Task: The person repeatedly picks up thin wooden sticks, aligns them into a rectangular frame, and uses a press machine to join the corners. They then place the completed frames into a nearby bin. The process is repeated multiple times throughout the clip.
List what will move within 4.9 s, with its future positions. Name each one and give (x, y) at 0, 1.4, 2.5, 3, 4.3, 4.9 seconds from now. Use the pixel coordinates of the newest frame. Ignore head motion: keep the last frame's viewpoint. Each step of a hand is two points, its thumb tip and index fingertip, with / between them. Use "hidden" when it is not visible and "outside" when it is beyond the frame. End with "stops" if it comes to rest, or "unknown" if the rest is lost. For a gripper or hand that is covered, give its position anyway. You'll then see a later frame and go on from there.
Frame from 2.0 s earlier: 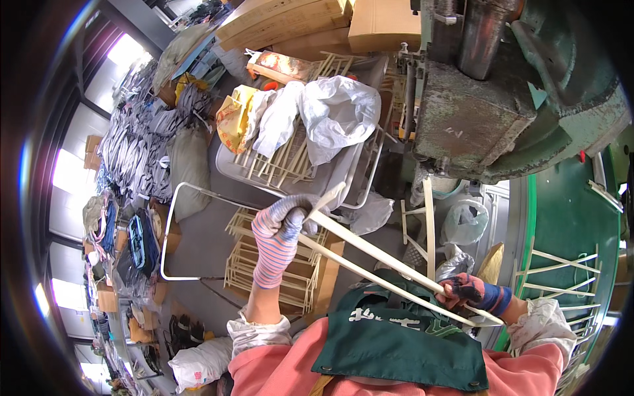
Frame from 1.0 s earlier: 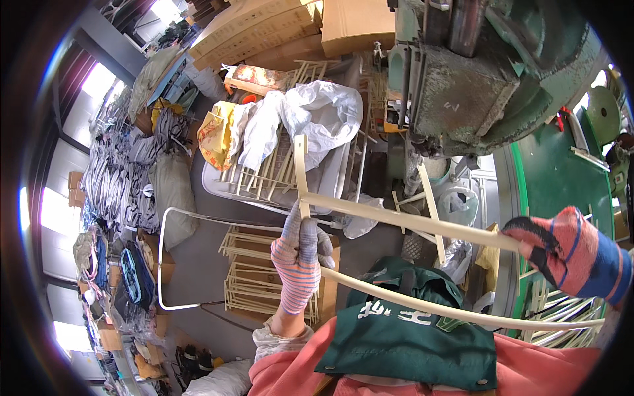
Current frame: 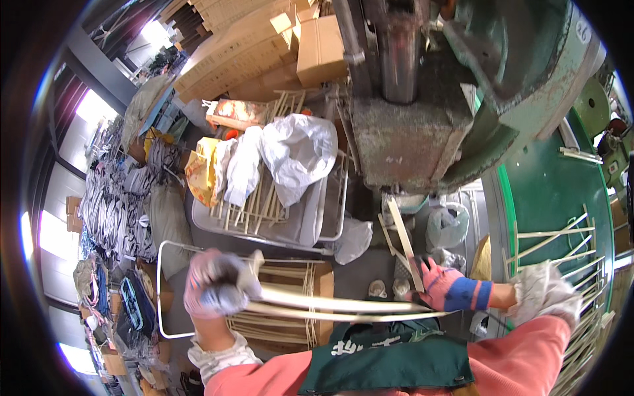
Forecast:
cream ladder-like stick frame: (327, 305) hidden (370, 261) (366, 252) (362, 241) (360, 240)
cream ladder-like stick frame: (401, 243) (401, 243) (401, 243) (401, 243) (423, 240) (421, 240)
right hand: (413, 295)/(418, 260) (481, 327)/(484, 321) (412, 198)/(411, 197) (418, 197)/(410, 198) (404, 223)/(397, 204) (413, 226)/(408, 201)

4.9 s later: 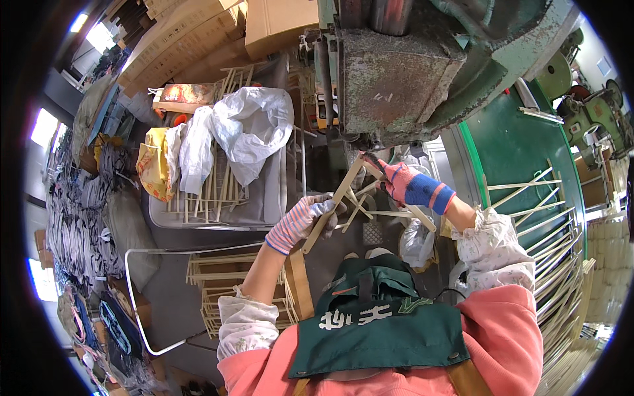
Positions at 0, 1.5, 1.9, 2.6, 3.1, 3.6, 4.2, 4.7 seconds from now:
cream ladder-like stick frame: (333, 206) (331, 183) (287, 237) (357, 306) (367, 227) (359, 216) (357, 218) (362, 221)
cream ladder-like stick frame: (396, 198) (394, 191) (313, 288) (379, 256) (399, 198) (390, 202) (393, 207) (394, 208)
left hand: (335, 202)/(343, 209) (332, 184)/(322, 185) (178, 248)/(171, 248) (322, 304)/(322, 285) (362, 184)/(366, 183) (366, 172)/(367, 179) stops
right hand: (385, 185)/(375, 161) (396, 192)/(394, 199) (433, 206)/(428, 197) (391, 260)/(377, 247) (392, 193)/(381, 177) (387, 170)/(383, 164) (379, 171)/(372, 163) (362, 171)/(359, 171)

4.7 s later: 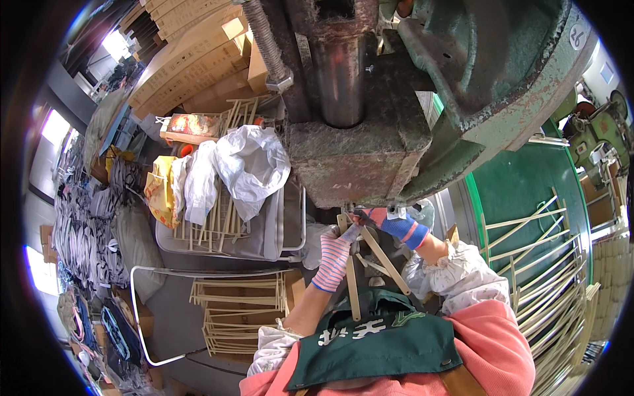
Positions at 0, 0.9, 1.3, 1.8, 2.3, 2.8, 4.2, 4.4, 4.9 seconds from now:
cream ladder-like stick frame: (351, 267) (338, 268) (340, 264) (336, 265) (332, 265) (336, 266) (327, 309) (324, 353) (310, 352)
cream ladder-like stick frame: (381, 257) (395, 253) (394, 247) (391, 247) (389, 251) (392, 248) (391, 285) (368, 325) (325, 369)
left hand: (358, 225)/(357, 228) (342, 234)/(341, 215) (344, 227)/(345, 209) (345, 226)/(347, 215) (345, 223)/(347, 212) (349, 219)/(352, 215) (335, 309)/(333, 280) (374, 320)/(352, 290) outside/(182, 394)
right hand: (356, 214)/(354, 213) (358, 214)/(353, 214) (356, 209)/(353, 223) (352, 214)/(351, 226) (356, 210)/(349, 220) (363, 217)/(356, 203) (412, 292)/(408, 281) (380, 321)/(372, 312) (430, 271)/(431, 263)

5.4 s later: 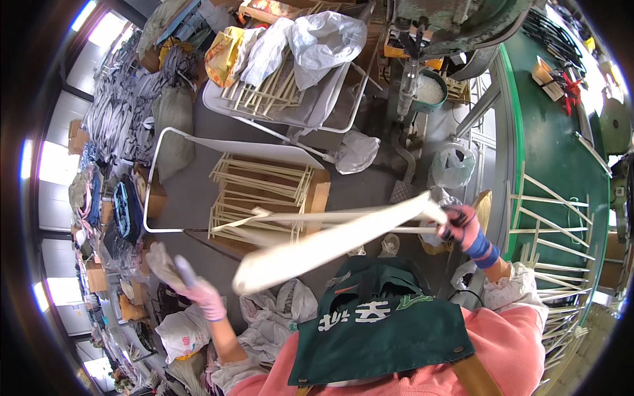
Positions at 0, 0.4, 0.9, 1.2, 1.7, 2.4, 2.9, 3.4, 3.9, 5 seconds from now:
cream ladder-like stick frame: (327, 243) (344, 234) (358, 224) (352, 224) (349, 229) (357, 225) (361, 226) (357, 219) (355, 213) (353, 213)
cream ladder-like stick frame: (342, 223) (392, 223) (402, 233) (396, 237) (400, 240) (405, 246) (405, 241) (400, 234) (408, 235) (410, 238)
left hand: (191, 255)/(164, 248) (337, 253)/(335, 238) (345, 235)/(350, 232) (344, 227)/(349, 226) (352, 239)/(352, 239) (364, 241)/(364, 240) (363, 238)/(364, 237) (349, 229)/(346, 229) (365, 225)/(352, 230) (369, 231)/(357, 233)
right hand: (437, 225)/(435, 220) (405, 236)/(413, 228) (424, 247)/(424, 239) (419, 247)/(420, 243) (423, 253)/(424, 252) (429, 260)/(429, 260) (433, 244)/(435, 246) (423, 233)/(422, 234) (437, 230)/(434, 231) (438, 243)/(435, 242)

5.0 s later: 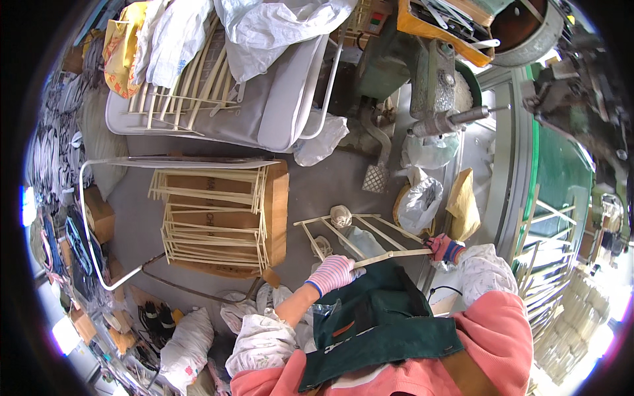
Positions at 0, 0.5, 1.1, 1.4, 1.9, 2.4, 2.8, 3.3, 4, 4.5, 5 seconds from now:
cream ladder-like stick frame: (337, 246) (327, 257) (340, 247) (327, 251) (333, 270) (338, 288) (334, 253) (395, 269) (395, 308) (330, 394) (351, 346)
cream ladder-like stick frame: (394, 241) (389, 246) (398, 235) (391, 237) (395, 265) (389, 284) (361, 255) (397, 228) (466, 217) outside (458, 346)
left hand: (362, 270)/(345, 269) (343, 281)/(330, 277) (365, 266)/(352, 266) (356, 260)/(344, 258) (275, 260)/(266, 252) (321, 262)/(326, 268) (331, 246)/(334, 246) (302, 254)/(304, 254) (307, 238)/(310, 238) (382, 394)/(367, 391) (387, 354)/(393, 327)
right hand: (426, 246)/(422, 243) (416, 262)/(415, 254) (431, 247)/(429, 242) (393, 247)/(395, 231) (380, 276)/(375, 270) (366, 302)/(364, 296) (371, 305)/(367, 297) (482, 284)/(483, 276) (545, 339)/(547, 333) (552, 353)/(556, 340) (430, 319)/(424, 300)

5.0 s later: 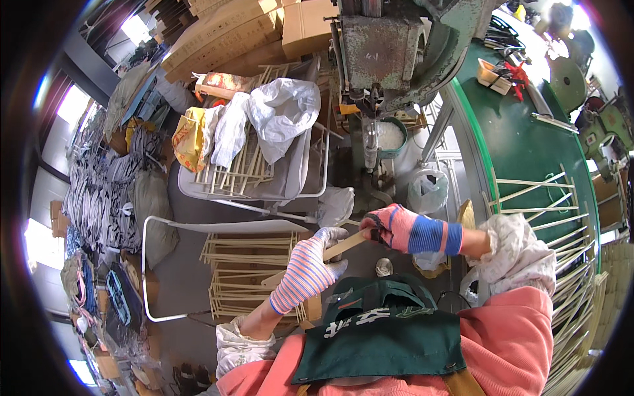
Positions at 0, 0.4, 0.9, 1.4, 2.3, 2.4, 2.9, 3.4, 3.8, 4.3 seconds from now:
cream ladder-like stick frame: (322, 254) (355, 261) (353, 250) (328, 218) (345, 205) (329, 198) (354, 209) (317, 237) (314, 277) (316, 284)
cream ladder-like stick frame: (406, 262) (451, 259) (427, 248) (406, 229) (404, 177) (405, 173) (422, 183) (379, 209) (371, 248) (378, 254)
left hand: (346, 261)/(342, 237) (385, 262)/(379, 244) (385, 265)/(381, 252) (352, 228)/(345, 215) (354, 209)/(355, 195) (347, 203)/(344, 191) (364, 218)/(354, 198) (337, 238)/(325, 223) (333, 279)/(328, 283) (343, 288)/(337, 277)
right hand: (372, 240)/(365, 229) (398, 255)/(397, 265) (407, 268)/(408, 265) (376, 224)/(369, 224) (413, 183)/(414, 177) (414, 180)/(415, 174) (453, 182)/(449, 170) (403, 203)/(386, 179) (365, 244)/(356, 235) (352, 286)/(359, 275)

